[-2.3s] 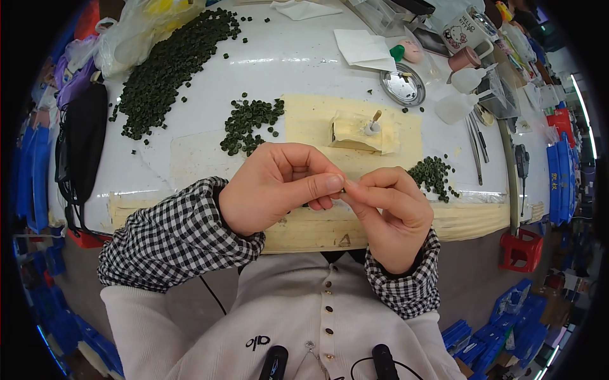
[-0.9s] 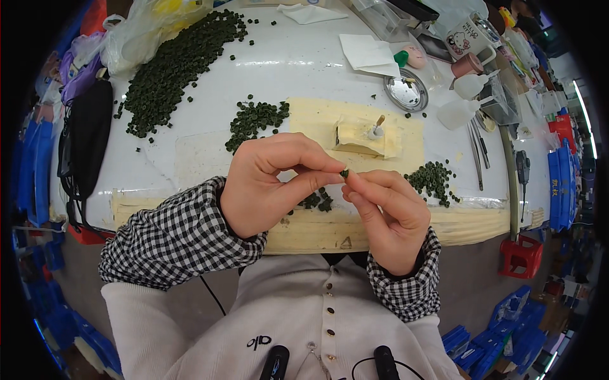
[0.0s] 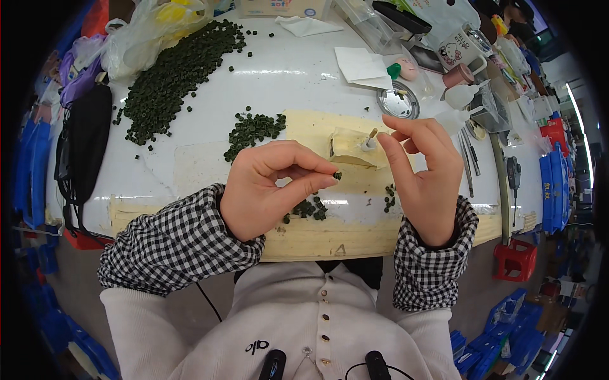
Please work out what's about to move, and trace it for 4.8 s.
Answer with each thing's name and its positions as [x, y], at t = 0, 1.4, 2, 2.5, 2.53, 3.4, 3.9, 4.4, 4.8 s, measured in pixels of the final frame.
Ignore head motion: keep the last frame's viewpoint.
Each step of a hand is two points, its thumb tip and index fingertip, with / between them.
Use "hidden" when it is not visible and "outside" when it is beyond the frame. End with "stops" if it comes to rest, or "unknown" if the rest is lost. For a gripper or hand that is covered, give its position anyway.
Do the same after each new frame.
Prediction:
wooden-handled glue needle: [373, 134] [371, 161] [369, 136] stops
small dark green plastic part: hidden [337, 176] [332, 163] [334, 168] [334, 169] [337, 175] [336, 172] [320, 205] hidden
right hand: [387, 141]/[392, 123] [387, 151]/[385, 150] [385, 145]/[391, 131] [344, 197]/[338, 166] [344, 198]/[338, 166] [348, 201]/[340, 172] [347, 199]/[341, 170] [395, 205]/[398, 198] [388, 201]/[395, 200]

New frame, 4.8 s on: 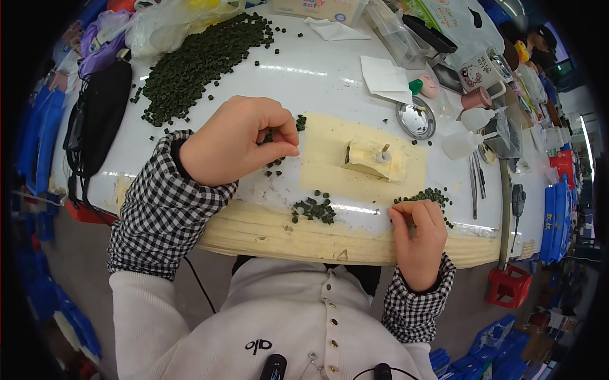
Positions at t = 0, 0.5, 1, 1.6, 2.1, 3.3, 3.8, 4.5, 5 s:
small dark green plastic part: hidden hidden [346, 201] [345, 192] [345, 196] [347, 196] [348, 187] [345, 190] [346, 184]
small dark green round cap: hidden hidden hidden [369, 203] [368, 203] [350, 196] hidden hidden hidden
left hand: [290, 151]/[287, 143] [295, 175]/[294, 167] [335, 205]/[347, 197] [332, 196]/[344, 186] [333, 199]/[341, 188] [335, 203]/[339, 191] [327, 193]/[341, 182] [323, 193]/[338, 187] [324, 190]/[338, 179]
right hand: [395, 212]/[401, 212] [392, 214]/[396, 209] [364, 215]/[363, 202] [370, 210]/[371, 197] [364, 213]/[362, 188] [349, 213]/[351, 195] [350, 212]/[351, 190] [351, 211]/[349, 192] [387, 187]/[396, 165]

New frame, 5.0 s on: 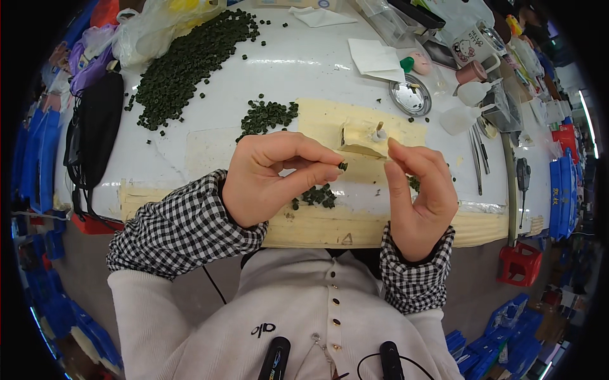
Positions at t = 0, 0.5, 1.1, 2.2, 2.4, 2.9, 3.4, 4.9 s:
wooden-handled glue needle: [380, 126] [380, 126] [382, 156] [389, 128] [385, 124] stops
right hand: [386, 166]/[392, 143] [394, 132]/[401, 119] [396, 148]/[397, 141] [396, 126]/[404, 123] [395, 137]/[403, 123] [349, 176]/[351, 159] [349, 180]/[351, 164] [391, 179]/[397, 162]

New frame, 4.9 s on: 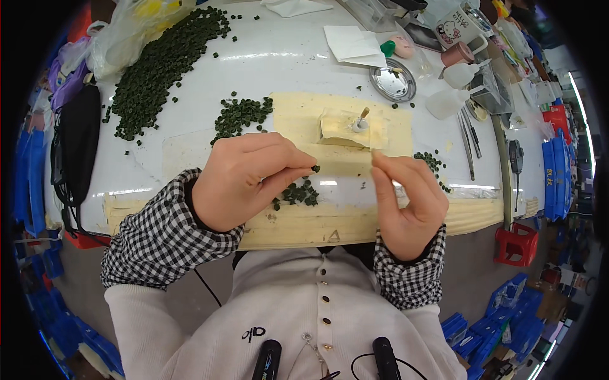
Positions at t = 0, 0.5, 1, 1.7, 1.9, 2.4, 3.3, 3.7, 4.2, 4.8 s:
small dark green plastic part: [316, 168] [306, 175] [306, 175] [306, 175] hidden hidden hidden hidden hidden hidden
small dark green plastic part: hidden hidden hidden hidden hidden [320, 168] [323, 172] [318, 148] [314, 150] [317, 165]
small dark green round cap: hidden hidden hidden hidden hidden [348, 178] [334, 174] [335, 172] [337, 170] [339, 167]
left hand: [294, 174]/[306, 162] [277, 141]/[283, 133] [265, 134]/[262, 128] [301, 155]/[302, 150] [306, 165]/[312, 163] [309, 170]/[324, 160] [309, 180]/[320, 166] [305, 155]/[316, 141] [303, 156]/[313, 142] [305, 171]/[311, 158]
right hand: [377, 170]/[382, 153] [392, 176]/[397, 173] [394, 172]/[397, 167] [374, 183]/[376, 171] [366, 183]/[369, 164] [346, 186]/[343, 170] [338, 182]/[335, 168] [356, 169]/[356, 157] [327, 213]/[331, 206] [342, 175]/[346, 163]

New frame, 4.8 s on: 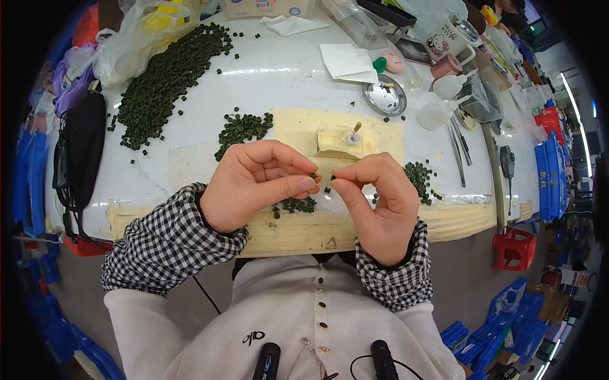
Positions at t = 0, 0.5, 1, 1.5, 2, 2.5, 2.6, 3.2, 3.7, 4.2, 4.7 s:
left hand: [303, 182]/[307, 170] [303, 188]/[306, 173] [303, 190]/[307, 175] [297, 193]/[307, 181] [300, 184]/[308, 170] [300, 179]/[305, 168] [300, 179]/[306, 171] [296, 188]/[303, 176] [297, 181]/[304, 167] stops
right hand: [336, 185]/[340, 174] [334, 174]/[322, 171] [327, 177]/[320, 173] [321, 178]/[320, 175] [328, 183]/[324, 168] [327, 183]/[325, 168] [328, 183]/[326, 168] [325, 186]/[322, 169] [324, 191]/[320, 165] [323, 196]/[314, 172] [327, 193]/[319, 168]

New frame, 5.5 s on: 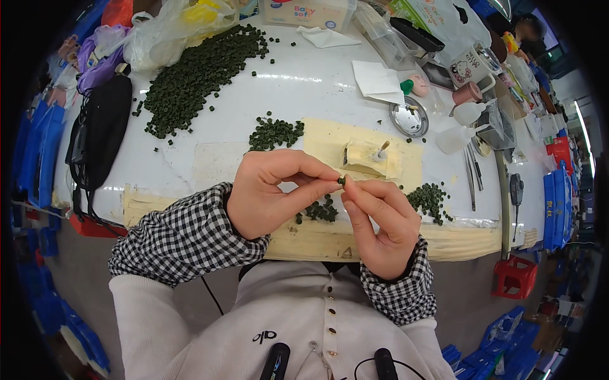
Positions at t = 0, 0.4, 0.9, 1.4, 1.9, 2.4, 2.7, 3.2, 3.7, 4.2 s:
wooden-handled glue needle: [384, 146] [384, 146] [381, 147] [382, 175] [371, 180] [398, 153] [384, 148] stops
small dark green plastic part: [342, 180] [342, 179] [343, 179] [344, 182] [342, 184] [343, 184] [342, 182] [341, 177] [340, 179] [321, 180]
left hand: [325, 187]/[333, 177] [325, 191]/[331, 178] [326, 191]/[332, 179] [330, 190]/[335, 180] [329, 191]/[335, 181] [327, 191]/[334, 181] [327, 190]/[334, 180] [323, 189]/[331, 174] [322, 187]/[332, 177] [308, 181]/[315, 173]
right hand: [347, 204]/[346, 179] [397, 151]/[402, 139] [383, 151]/[388, 141] [387, 170]/[391, 164] [368, 174]/[369, 168] [411, 151]/[413, 150] [388, 149]/[397, 147] [354, 205]/[351, 176] [348, 208]/[344, 178] [397, 192]/[396, 174]

